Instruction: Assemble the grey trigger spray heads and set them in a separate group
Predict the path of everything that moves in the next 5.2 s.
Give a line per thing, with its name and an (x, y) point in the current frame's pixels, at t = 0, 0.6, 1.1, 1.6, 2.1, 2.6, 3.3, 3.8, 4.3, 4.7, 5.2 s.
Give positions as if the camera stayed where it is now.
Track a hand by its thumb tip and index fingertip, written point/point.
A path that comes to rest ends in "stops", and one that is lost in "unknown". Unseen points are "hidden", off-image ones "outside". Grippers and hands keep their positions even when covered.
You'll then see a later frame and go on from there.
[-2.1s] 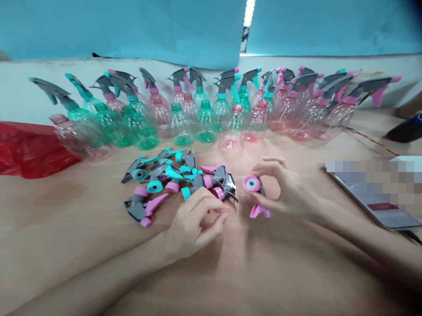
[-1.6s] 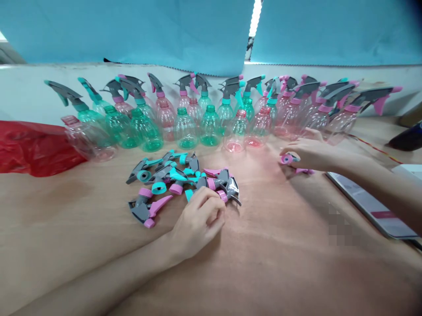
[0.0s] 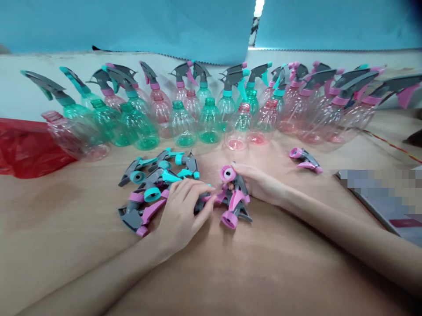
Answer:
grey and pink trigger spray head: (235, 186) (232, 199) (236, 207) (236, 209) (241, 222) (233, 185) (215, 183) (214, 186) stops
white gasket disc: (228, 173) (223, 193) (225, 203) (227, 208) (228, 212) (215, 195) (217, 193) (218, 192) (221, 190) (220, 192) (220, 194)
left hand: (211, 198)/(213, 195) (214, 201)/(222, 190) (216, 200)/(218, 198) (219, 203)/(221, 202) (221, 209)/(223, 213) (208, 200)/(211, 197) (209, 196)/(215, 196) (210, 194)/(213, 194) (211, 201)/(221, 194) (213, 203)/(219, 200) (215, 206)/(221, 201)
right hand: (231, 164)/(228, 174) (226, 189)/(218, 191) (229, 206)/(221, 198) (227, 206)/(225, 197) (237, 230)/(221, 213) (232, 172)/(227, 171) (223, 193)/(222, 175) (219, 200)/(215, 184) (221, 199)/(216, 184) (221, 201)/(214, 184) (220, 203)/(214, 187)

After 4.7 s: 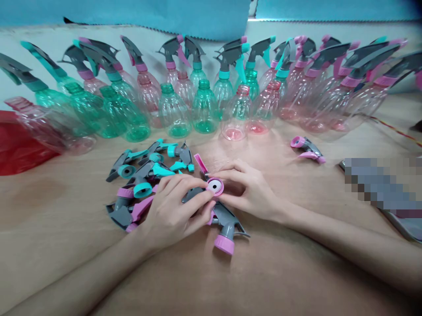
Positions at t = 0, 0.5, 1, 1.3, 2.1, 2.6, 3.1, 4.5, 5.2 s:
grey and pink trigger spray head: (210, 182) (211, 184) (211, 184) (211, 185) (213, 182) (212, 189) (212, 189) (301, 146) (288, 151)
grey and pink trigger spray head: (226, 225) (226, 225) (226, 225) (226, 225) (226, 225) (226, 225) (226, 225) (228, 239) (227, 227)
white gasket disc: (215, 187) (215, 189) hidden hidden (217, 190) (213, 196) (214, 195) hidden (293, 157)
left hand: (208, 200)/(215, 196) (211, 203)/(217, 197) (213, 202)/(220, 194) (212, 204)/(221, 196) (214, 204)/(212, 190) (215, 207)/(217, 202) (212, 203)/(212, 201) (237, 259)/(249, 236) (227, 227)/(234, 219)
right hand: (216, 197)/(208, 179) (215, 199)/(208, 182) (215, 199)/(208, 183) (215, 200)/(209, 183) (217, 200)/(209, 182) (215, 204)/(210, 189) (216, 205)/(209, 189) (289, 156)/(285, 147) (238, 263)/(227, 207)

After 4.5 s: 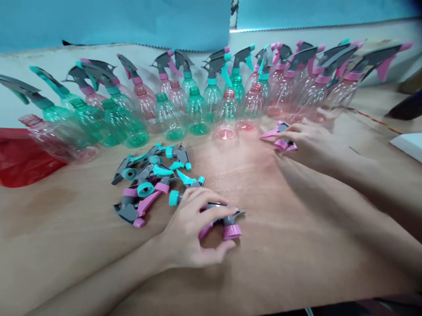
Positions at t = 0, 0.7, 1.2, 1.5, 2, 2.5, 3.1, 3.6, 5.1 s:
grey and pink trigger spray head: (281, 138) (271, 143) stops
grey and pink trigger spray head: (222, 220) (220, 209) (230, 211) (221, 209) (228, 223) (231, 229) (229, 220) (230, 212) (227, 218)
white gasket disc: hidden (224, 209) (230, 212) (223, 198) (214, 212) hidden hidden hidden (222, 208)
left hand: (230, 236)/(239, 216) (220, 210)/(225, 202) (220, 210)/(218, 219) (212, 205)/(212, 203) (212, 214)/(225, 202) (217, 227)/(225, 211) (212, 218)/(228, 203) (211, 208)/(213, 206) (210, 207)/(212, 215)
right hand: (274, 148)/(270, 141) (231, 238)/(219, 193) (222, 215)/(229, 203) (223, 212)/(216, 192) (220, 228)/(208, 209) (221, 239)/(214, 219) (222, 228)/(210, 209) (222, 215)/(214, 198) (225, 217)/(223, 206)

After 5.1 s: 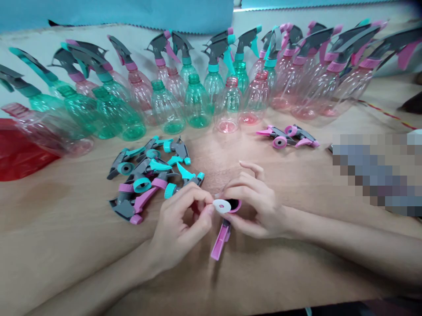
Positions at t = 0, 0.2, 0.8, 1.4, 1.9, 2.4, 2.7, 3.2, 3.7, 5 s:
grey and pink trigger spray head: (228, 217) (234, 209) (237, 197) (222, 194) (220, 202) (221, 196) (220, 195) (222, 197) (220, 200) (223, 203)
white gasket disc: (222, 206) (221, 201) (224, 177) (224, 177) (220, 204) (223, 202) (223, 199) (225, 202) (224, 205) (227, 208)
left hand: (209, 206)/(211, 214) (209, 202)/(211, 211) (239, 235)/(221, 197) (213, 198)/(217, 193) (224, 213)/(223, 202) (224, 208)/(225, 193) (222, 206)/(223, 190) (226, 210)/(225, 192) (227, 213)/(222, 196) (229, 217)/(222, 203)
right hand: (225, 216)/(223, 205) (230, 209)/(219, 204) (229, 180)/(221, 186) (227, 179)/(215, 187) (223, 209)/(211, 209) (222, 203)/(221, 202) (227, 195)/(221, 198) (235, 203)/(235, 204) (234, 204)/(232, 207) (227, 220)/(227, 208)

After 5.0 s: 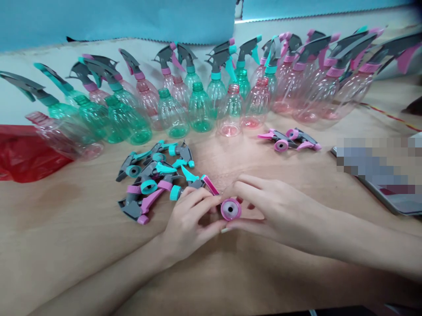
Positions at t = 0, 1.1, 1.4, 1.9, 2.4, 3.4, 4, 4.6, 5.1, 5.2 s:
grey and pink trigger spray head: (226, 204) (284, 154) (290, 156) (301, 160) stops
grey and teal trigger spray head: (187, 184) (198, 187) (210, 194) (214, 199) (225, 199) stops
left hand: (232, 218)/(225, 205) (207, 194)/(208, 181) (208, 198)/(217, 191) (201, 186)/(208, 187) (203, 193)/(208, 196) (220, 208)/(225, 196) (221, 210)/(224, 200) (226, 214)/(223, 204) (227, 215)/(221, 208) (227, 214)/(224, 205)
right hand: (230, 221)/(229, 209) (282, 156)/(287, 162) (255, 168)/(255, 160) (214, 220)/(215, 197) (220, 212)/(218, 199) (225, 204)/(229, 194) (223, 214)/(224, 198) (223, 217)/(227, 201) (228, 214)/(226, 203) (226, 213)/(226, 200)

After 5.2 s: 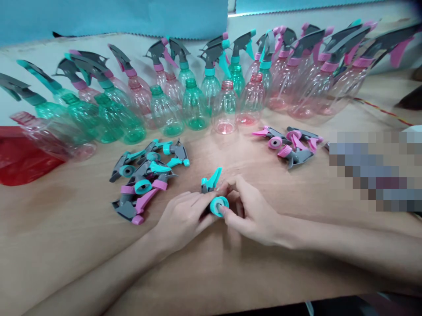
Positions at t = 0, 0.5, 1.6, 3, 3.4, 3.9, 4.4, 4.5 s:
grey and teal trigger spray head: (216, 197) (202, 191) (206, 194) (207, 197) (209, 195) stops
white gasket disc: (220, 206) (208, 196) (211, 199) (214, 207) (216, 201) (213, 205) stops
left hand: (222, 212)/(219, 202) (210, 199)/(206, 196) (213, 200)/(211, 192) (216, 207)/(213, 198) (216, 206)/(214, 199) stops
right hand: (221, 211)/(221, 198) (219, 215)/(213, 202) (220, 217)/(214, 200) (220, 211)/(216, 209) (224, 205)/(230, 209) (226, 215)/(221, 216) (227, 213)/(223, 205) (228, 213)/(223, 206)

